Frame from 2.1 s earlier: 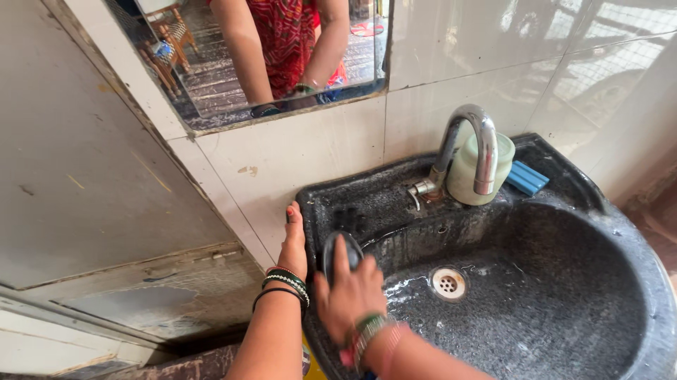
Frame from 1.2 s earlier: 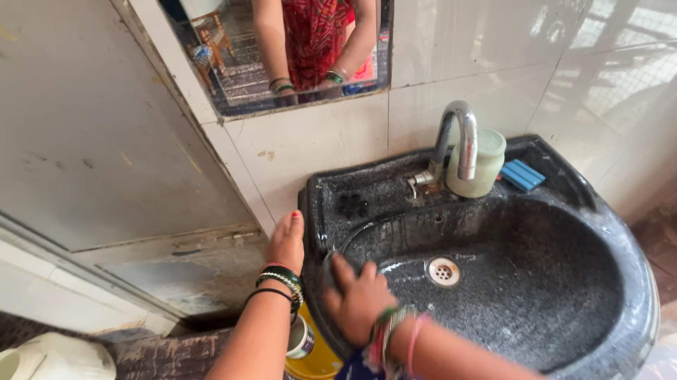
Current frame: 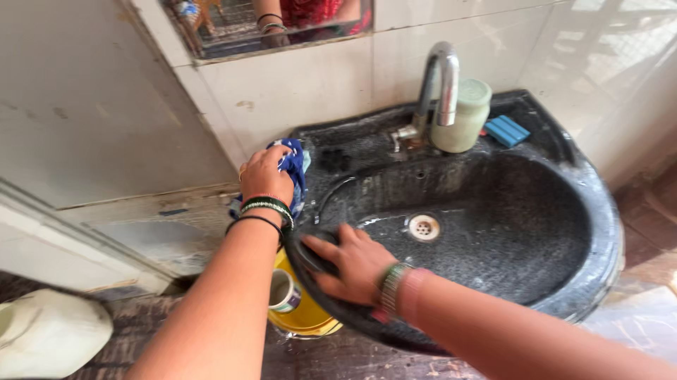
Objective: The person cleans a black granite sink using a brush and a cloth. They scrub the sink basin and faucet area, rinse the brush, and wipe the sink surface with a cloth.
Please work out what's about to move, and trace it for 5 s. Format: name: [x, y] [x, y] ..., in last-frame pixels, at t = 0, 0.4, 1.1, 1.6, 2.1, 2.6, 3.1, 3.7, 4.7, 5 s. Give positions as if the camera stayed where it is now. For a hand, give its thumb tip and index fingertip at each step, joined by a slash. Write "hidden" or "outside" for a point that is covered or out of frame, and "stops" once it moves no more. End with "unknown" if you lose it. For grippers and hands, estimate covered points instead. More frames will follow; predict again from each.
black scrub brush with orange bristles: [323, 259] [318, 251] [359, 309] [381, 300] [369, 270] [367, 265] [376, 266] [380, 273] [442, 268] [437, 269]
blue patterned cloth: [288, 169] [289, 169] [294, 180] [293, 187] [293, 180] [294, 180] [291, 178] stops
left hand: [280, 170]/[287, 151] [289, 175]/[288, 157] [298, 187]/[289, 164] [296, 189]/[286, 168] [298, 194]/[288, 171] [297, 191]/[288, 170] [296, 189]/[287, 166] [288, 186]/[279, 164] stops
right hand: [317, 283]/[299, 239] [315, 280]/[302, 236] [373, 333]/[334, 312] [388, 313]/[357, 284] [370, 282]/[366, 256] [357, 271]/[358, 240] [368, 280]/[366, 244] [373, 294]/[364, 259] [438, 273]/[431, 240] [430, 278]/[424, 244]

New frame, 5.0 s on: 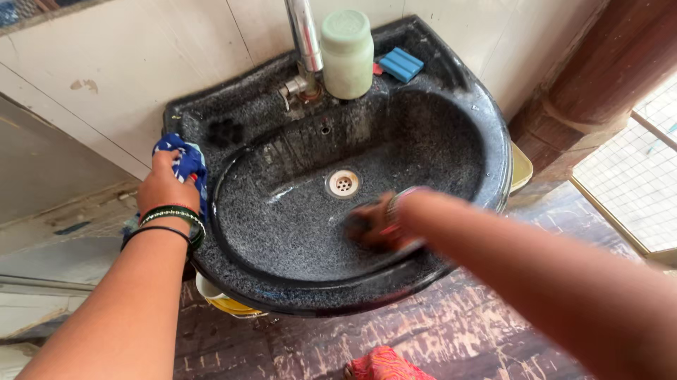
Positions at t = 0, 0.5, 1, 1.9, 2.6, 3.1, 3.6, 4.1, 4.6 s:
black scrub brush with orange bristles: [365, 229] [314, 256] [339, 259] [411, 194] [319, 255] [383, 211] [388, 192] [401, 176] [391, 175]
blue patterned cloth: [182, 165] [182, 167] [183, 163] [185, 167] [183, 167] [183, 169] [185, 170] [191, 170] [193, 175]
left hand: [192, 176]/[173, 154] [193, 176]/[175, 153] [193, 179]/[176, 154] [197, 181]/[184, 157] [192, 180]/[180, 156] [195, 182]/[181, 158] [195, 184]/[183, 160] [198, 186]/[186, 161] [199, 189]/[190, 163]
right hand: [357, 240]/[350, 207] [313, 267]/[305, 235] [338, 266]/[326, 239] [397, 221]/[372, 196] [331, 273]/[299, 246] [364, 202]/[398, 167] [375, 200]/[390, 167] [381, 166]/[417, 163] [367, 206]/[365, 166]

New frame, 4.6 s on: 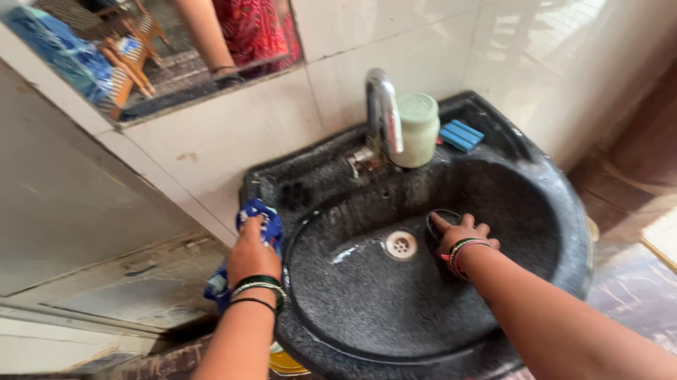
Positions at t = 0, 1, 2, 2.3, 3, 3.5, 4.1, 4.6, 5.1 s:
black scrub brush with orange bristles: [444, 229] [388, 260] [431, 231] [377, 272] [419, 235] [414, 231] [459, 261] [507, 266] [505, 241]
right hand: [421, 260]/[417, 218] [400, 283]/[379, 244] [439, 258]/[413, 220] [389, 299]/[362, 261] [417, 253]/[401, 218] [413, 267]/[413, 220] [478, 284]/[432, 266] [473, 271]/[447, 243] [456, 276]/[439, 245]

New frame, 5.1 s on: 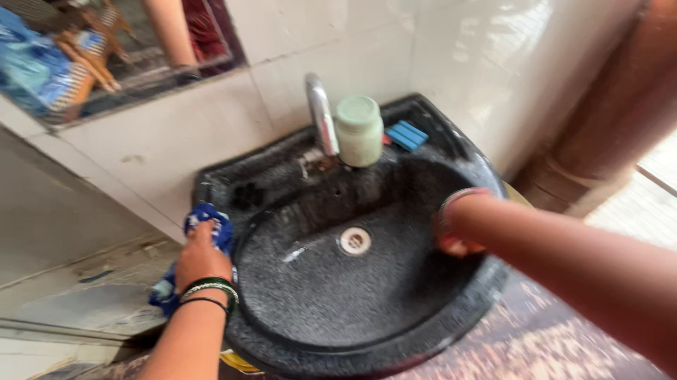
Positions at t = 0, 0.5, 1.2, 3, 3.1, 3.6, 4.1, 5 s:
black scrub brush with orange bristles: [455, 243] [449, 253] [383, 324] [425, 300] [434, 274] [423, 263] [410, 253] [430, 188]
blue patterned cloth: [208, 231] [211, 232] [208, 253] hidden hidden outside hidden hidden
left hand: [210, 251]/[210, 227] [209, 251]/[212, 227] [213, 266]/[212, 244] unknown
right hand: [409, 278]/[396, 249] [443, 269]/[432, 240] [392, 338]/[373, 311] [426, 314]/[415, 314] [443, 292]/[438, 294] [429, 277]/[415, 267] [424, 287]/[397, 266] [418, 217]/[416, 182]

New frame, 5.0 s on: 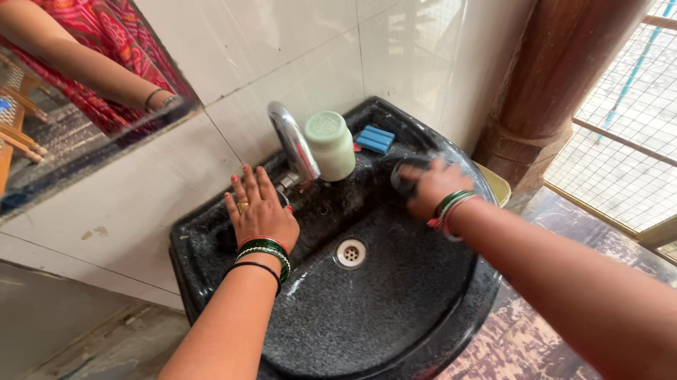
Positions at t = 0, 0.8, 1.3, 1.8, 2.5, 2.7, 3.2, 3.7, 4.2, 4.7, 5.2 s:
black scrub brush with orange bristles: [415, 179] [416, 138] [399, 127] [388, 130] [378, 172] [375, 183] [330, 161] [331, 164] [337, 189] [336, 156] [331, 184]
pale green plastic jar: [330, 146] [330, 146] [334, 158] [346, 169] [268, 233] [234, 222] [218, 217] [222, 210] stops
left hand: [287, 208]/[256, 168] [242, 121]/[233, 114] [348, 172]/[315, 127] [356, 179]/[316, 141] [287, 245]/[236, 206] [251, 231]/[199, 195] [248, 220]/[206, 191] [256, 130]/[222, 123] [280, 97]/[258, 85] stops
right hand: [411, 210]/[399, 176] [400, 154]/[406, 116] [391, 141]/[386, 105] [384, 146]/[373, 111] [373, 186]/[358, 154] [368, 199]/[353, 166] [323, 185]/[317, 148] [330, 189]/[321, 161] [332, 202]/[319, 173] [330, 190]/[319, 161] [332, 199]/[319, 165]

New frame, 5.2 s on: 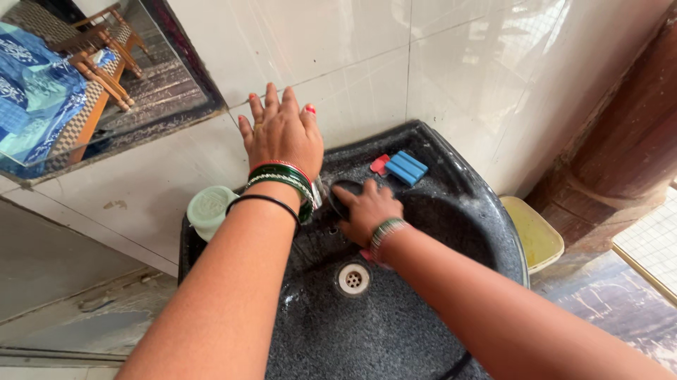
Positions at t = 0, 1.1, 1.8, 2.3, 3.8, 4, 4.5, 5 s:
black scrub brush with orange bristles: [349, 201] [370, 191] [371, 190] [359, 186] [364, 178] [347, 199] [353, 200] [393, 199]
right hand: [346, 217]/[342, 177] [352, 220]/[345, 181] [353, 218]/[346, 181] [352, 218]/[347, 182] [353, 207]/[348, 170] [348, 225]/[338, 185] [348, 225]/[337, 185] [391, 226]/[379, 187]

